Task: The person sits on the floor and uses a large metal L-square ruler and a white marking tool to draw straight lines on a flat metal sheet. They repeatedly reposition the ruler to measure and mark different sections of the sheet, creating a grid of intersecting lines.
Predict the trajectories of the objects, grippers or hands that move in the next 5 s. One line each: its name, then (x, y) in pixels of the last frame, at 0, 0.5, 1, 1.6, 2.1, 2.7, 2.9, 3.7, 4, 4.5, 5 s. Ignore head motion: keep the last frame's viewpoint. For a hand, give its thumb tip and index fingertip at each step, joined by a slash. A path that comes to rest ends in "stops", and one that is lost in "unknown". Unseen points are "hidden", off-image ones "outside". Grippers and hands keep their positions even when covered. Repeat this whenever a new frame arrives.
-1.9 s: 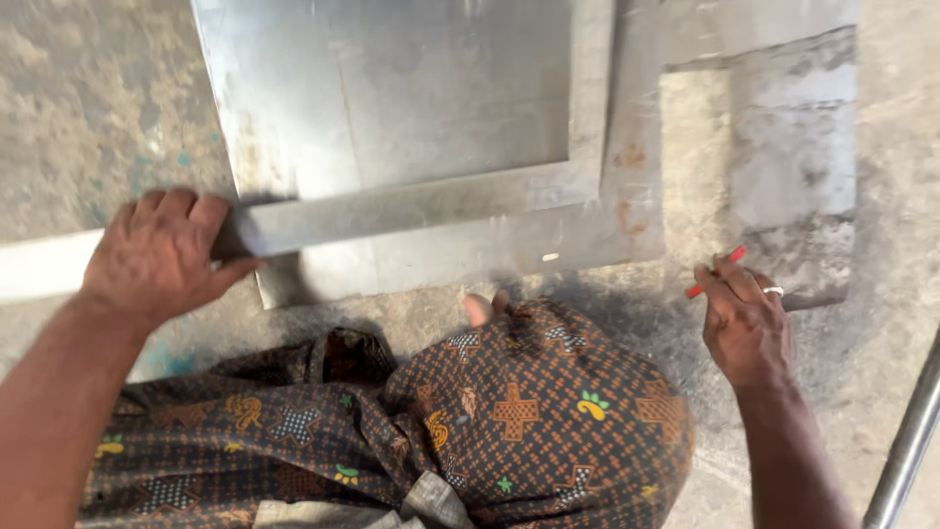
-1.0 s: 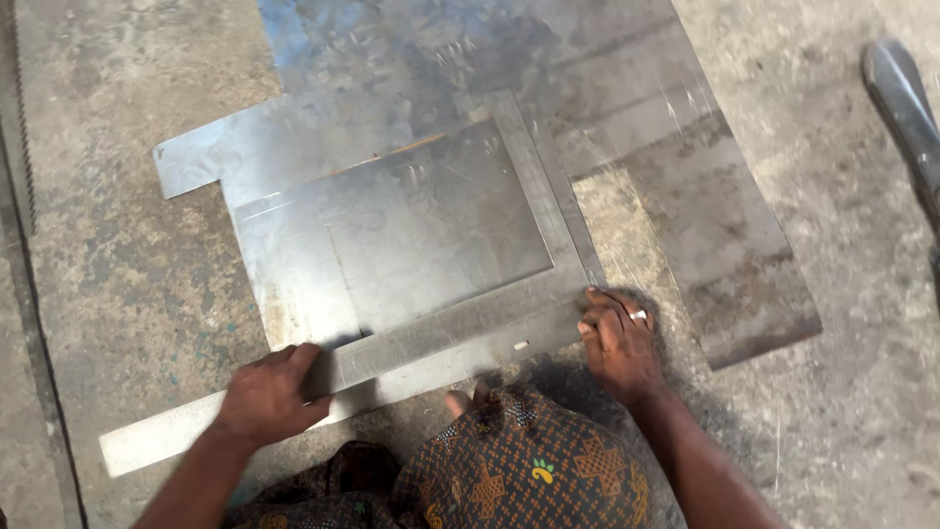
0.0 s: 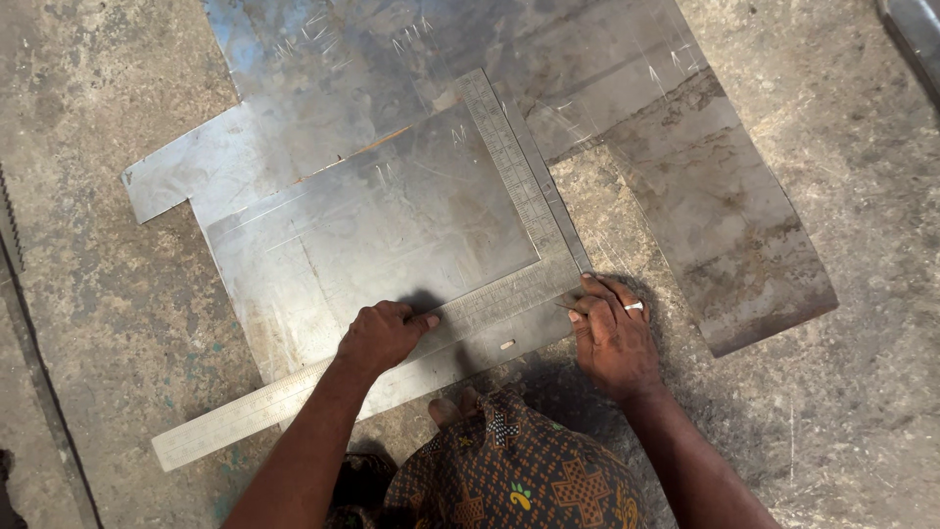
small red marking tool: (576, 309) (571, 307) (570, 309) (598, 297) (622, 252) (550, 147) (513, 107) (501, 96) (526, 119) (566, 118) (656, 263)
right hand: (575, 313)/(577, 303) (574, 313)/(577, 304) (572, 315)/(577, 306) (595, 306)/(598, 302) (624, 262)/(614, 255) (559, 160)/(560, 148) (526, 120)/(523, 113) (513, 108)/(509, 101) (537, 124)/(529, 127) (577, 138)/(567, 116) (658, 272)/(657, 265)

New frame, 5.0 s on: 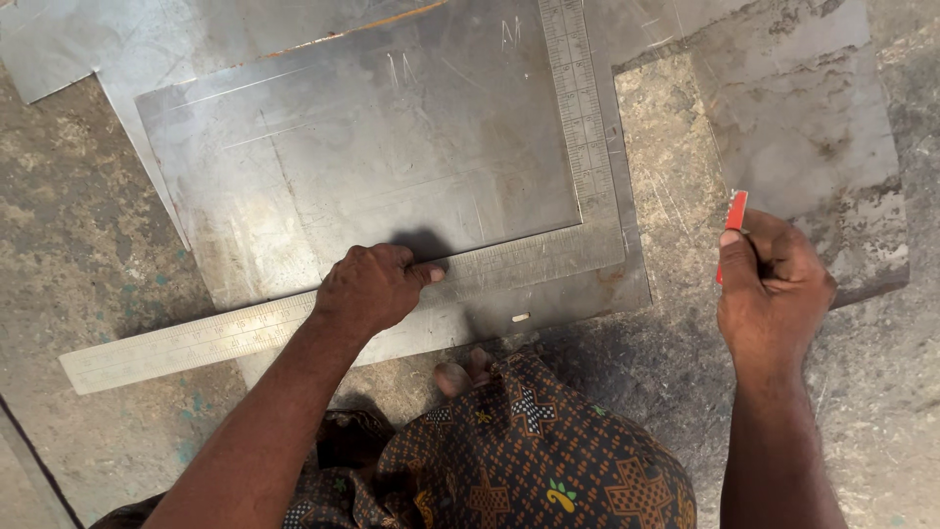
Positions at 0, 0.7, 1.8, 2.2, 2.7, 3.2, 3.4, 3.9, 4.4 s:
large metal L-square ruler: (451, 275) (454, 276) (452, 276) (454, 277) (453, 277) (456, 276) (450, 276) (439, 288) (392, 293)
small red marking tool: (733, 223) (717, 218) (630, 31) outside (603, 78) (614, 161) (618, 192) (651, 284) hidden
left hand: (444, 273)/(407, 267) (444, 273)/(406, 271) (445, 274)/(406, 282) (443, 274)/(405, 284) (443, 272)/(406, 278) (447, 271)/(409, 274) (443, 272)/(406, 276) (424, 286)/(400, 280) (381, 292)/(358, 295)
right hand: (733, 235)/(734, 227) (715, 233)/(718, 222) (642, 58)/(639, 33) (607, 11)/outside unknown

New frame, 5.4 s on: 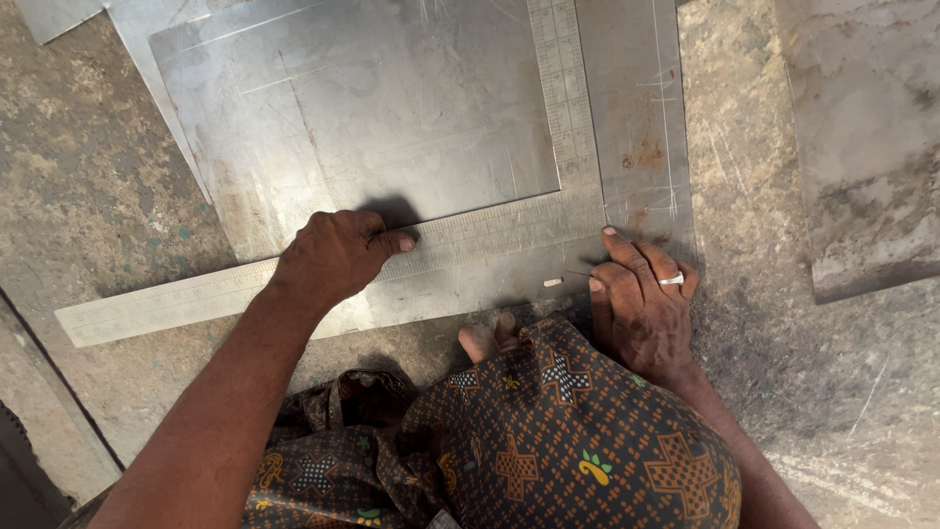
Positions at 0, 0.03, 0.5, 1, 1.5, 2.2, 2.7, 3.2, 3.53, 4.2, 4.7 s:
large metal L-square ruler: (425, 244) (422, 243) (424, 245) (424, 243) (424, 246) (419, 246) (406, 253) stops
small red marking tool: hidden hidden hidden (611, 204) outside (613, 140) hidden hidden hidden hidden hidden
right hand: (593, 284)/(599, 274) (593, 284)/(599, 274) (592, 286)/(597, 273) (618, 219)/(624, 214) (589, 13)/(588, 8) (624, 166)/(623, 149) (582, 280)/(589, 271) stops

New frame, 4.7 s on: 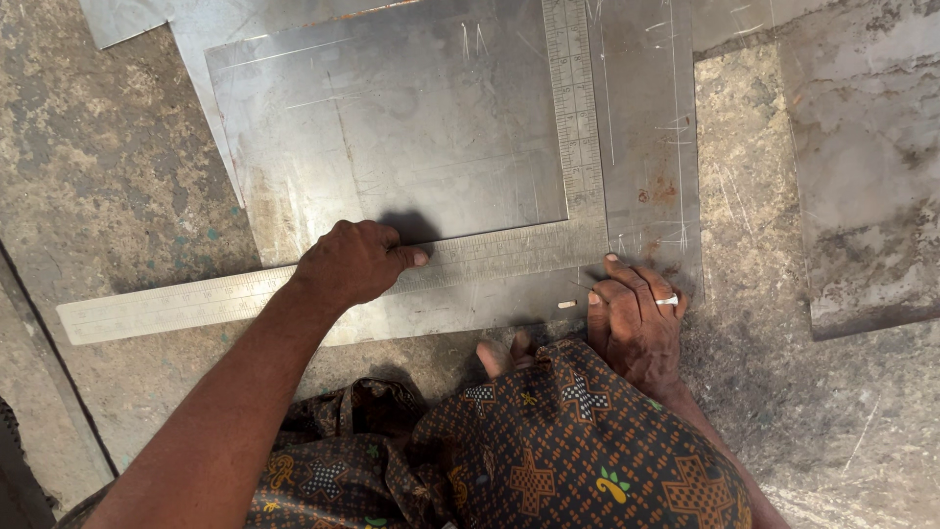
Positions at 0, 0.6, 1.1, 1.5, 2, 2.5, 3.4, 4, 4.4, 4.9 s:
large metal L-square ruler: (435, 260) (434, 261) (435, 264) (432, 264) (407, 286) (192, 366) (351, 307) stops
small red marking tool: hidden (615, 201) (599, 54) (599, 110) (707, 225) outside (483, 344) (479, 339) stops
left hand: (429, 259)/(391, 249) (428, 260)/(391, 246) (429, 259)/(391, 257) (428, 258)/(391, 250) (389, 285)/(358, 287) (162, 404)/(135, 368) (344, 314)/(316, 283) stops
right hand: (593, 297)/(601, 287) (627, 210)/(629, 214) (607, 73)/(604, 64) (611, 144)/(606, 122) (713, 251)/(717, 230) outside (495, 354)/(498, 345) (490, 351)/(492, 339) stops

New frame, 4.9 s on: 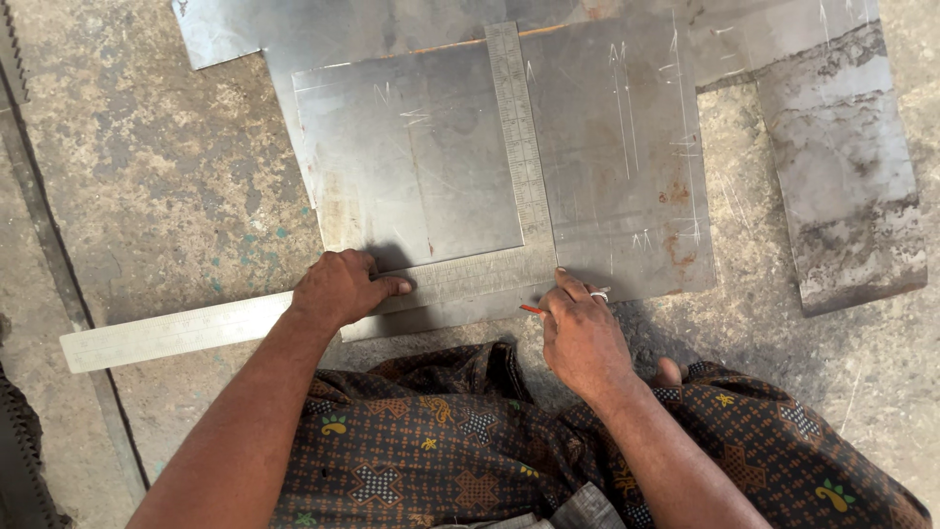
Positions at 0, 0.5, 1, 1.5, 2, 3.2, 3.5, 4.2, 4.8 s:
small red marking tool: (535, 310) (535, 311) (535, 311) (535, 312) (533, 311) (552, 108) (546, 95) (537, 93) (552, 205)
right hand: (550, 320)/(548, 308) (549, 319)/(548, 309) (549, 318)/(548, 308) (549, 319)/(549, 311) (549, 318)/(550, 311) (559, 122)/(559, 118) (554, 111)/(553, 108) (542, 105)/(540, 100) (565, 218)/(556, 207)

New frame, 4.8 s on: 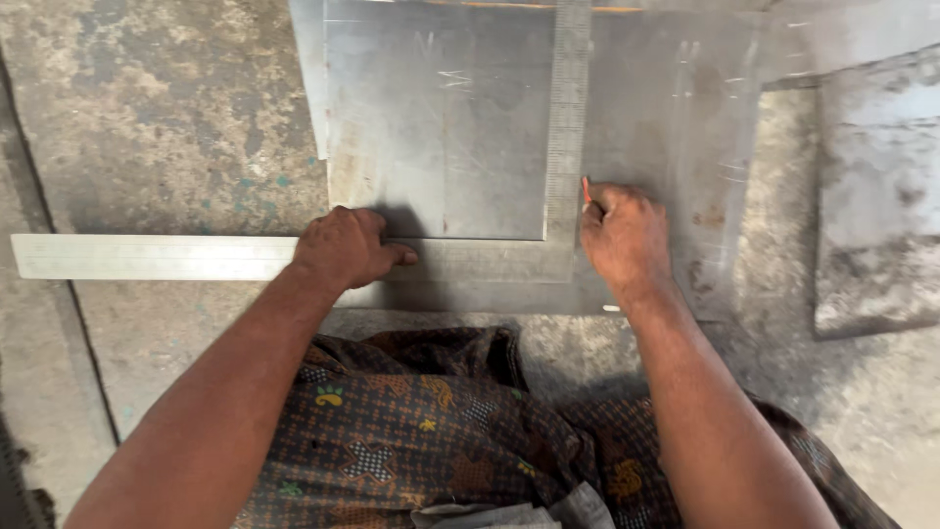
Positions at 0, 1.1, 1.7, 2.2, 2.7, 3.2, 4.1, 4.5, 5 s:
small red marking tool: (586, 193) (531, 325) (534, 320) (535, 316) (535, 315) (536, 311) (585, 78) (573, 209) (589, 172)
right hand: (598, 208)/(590, 195) (543, 336)/(546, 320) (547, 333)/(547, 320) (549, 327)/(552, 315) (545, 326)/(552, 308) (551, 315)/(551, 304) (592, 93)/(587, 85) (580, 213)/(578, 194) (599, 183)/(595, 167)

